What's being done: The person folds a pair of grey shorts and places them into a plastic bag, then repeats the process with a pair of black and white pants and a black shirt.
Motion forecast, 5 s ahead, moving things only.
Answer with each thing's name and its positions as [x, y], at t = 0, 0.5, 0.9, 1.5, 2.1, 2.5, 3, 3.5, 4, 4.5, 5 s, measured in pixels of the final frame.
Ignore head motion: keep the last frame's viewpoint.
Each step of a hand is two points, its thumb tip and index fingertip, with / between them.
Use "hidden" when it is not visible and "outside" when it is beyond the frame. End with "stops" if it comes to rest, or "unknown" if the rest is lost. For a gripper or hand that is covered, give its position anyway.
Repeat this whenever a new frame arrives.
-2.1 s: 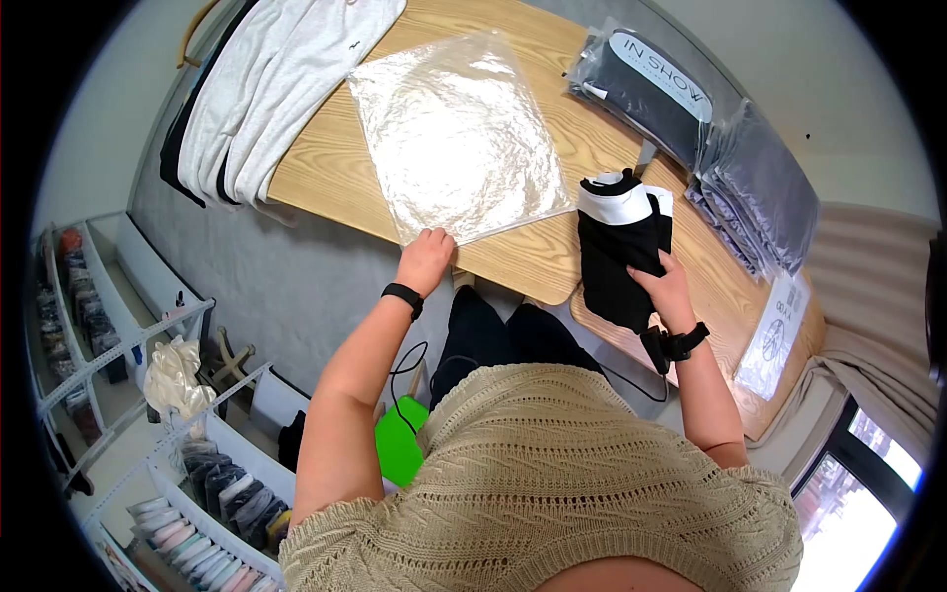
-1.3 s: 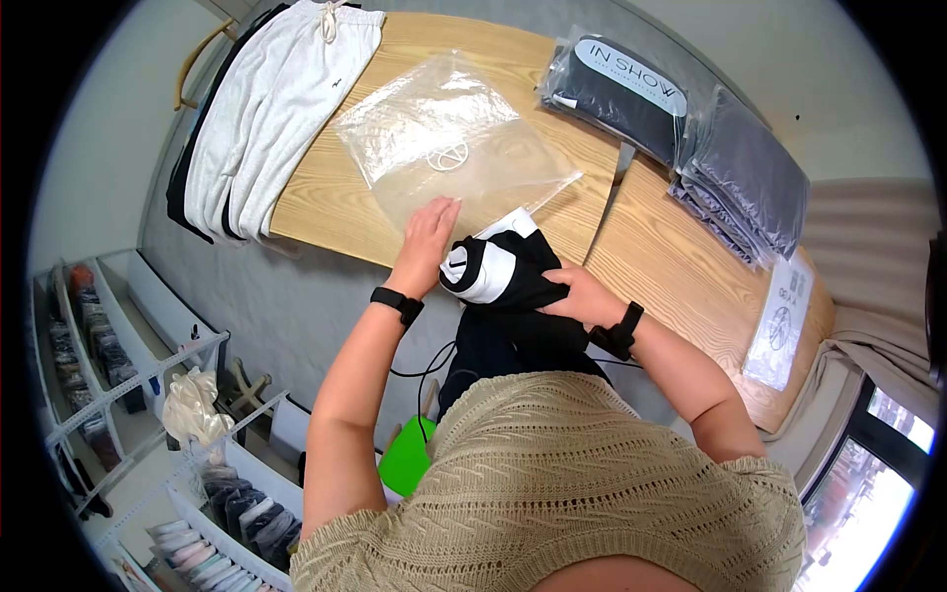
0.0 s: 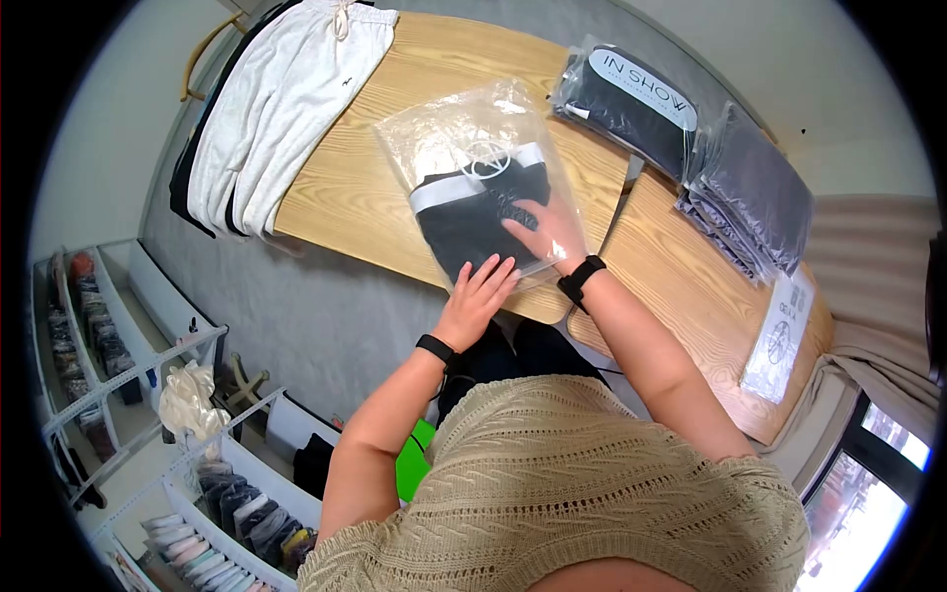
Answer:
folded black garment with white band: [482, 215] [495, 225] [485, 205] [458, 146] [464, 147] [503, 189] [571, 333] [508, 177] [500, 176] [501, 204] [504, 206]
clear plastic bag with white logo: [473, 181] [483, 196] [483, 193] [480, 185] [487, 192] [509, 213] [581, 280] [515, 223] [509, 222] [506, 245] [508, 247]
left hand: [491, 297]/[515, 270] [498, 338]/[512, 323] [493, 320]/[503, 294] [494, 320]/[502, 296] [448, 271]/[450, 284] [352, 227]/[357, 253] [340, 149]/[346, 184] [438, 304]/[433, 312] [444, 222]/[440, 230] [451, 261]/[442, 274] [459, 270]/[451, 280]
right hand: [511, 223]/[520, 200] [521, 280]/[529, 267] [520, 226]/[508, 230] [485, 213]/[477, 211] [579, 225]/[571, 236] [652, 196]/[651, 215] [765, 190]/[758, 203] [613, 296]/[613, 302] [561, 200]/[564, 206] [554, 240]/[559, 241] [562, 244]/[563, 251]

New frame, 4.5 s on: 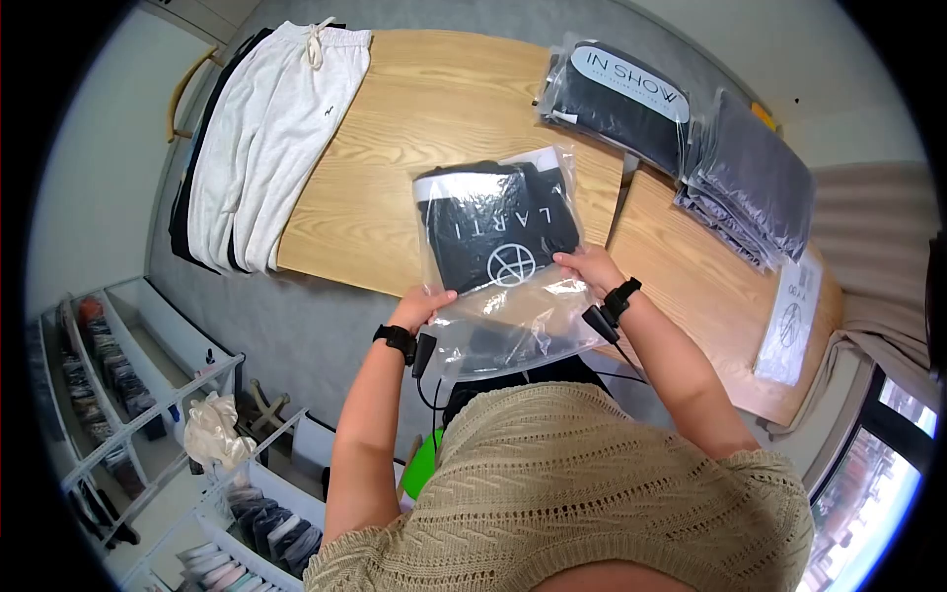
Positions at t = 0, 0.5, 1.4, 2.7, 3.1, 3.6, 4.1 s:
folded black garment with white band: [497, 222] [500, 222] [499, 226] [504, 245] [512, 256] [508, 252] [511, 247]
left hand: [453, 285]/[445, 297] [462, 291]/[456, 301] [455, 318]/[474, 296] [428, 281]/[436, 295] [434, 281]/[444, 298] [434, 274]/[444, 292] [509, 267]/[510, 232]
right hand: [553, 253]/[559, 253] [562, 255]/[564, 262] [592, 281]/[571, 264] [604, 237]/[592, 246] [609, 240]/[598, 248] [559, 262]/[563, 242] [521, 259]/[519, 227]

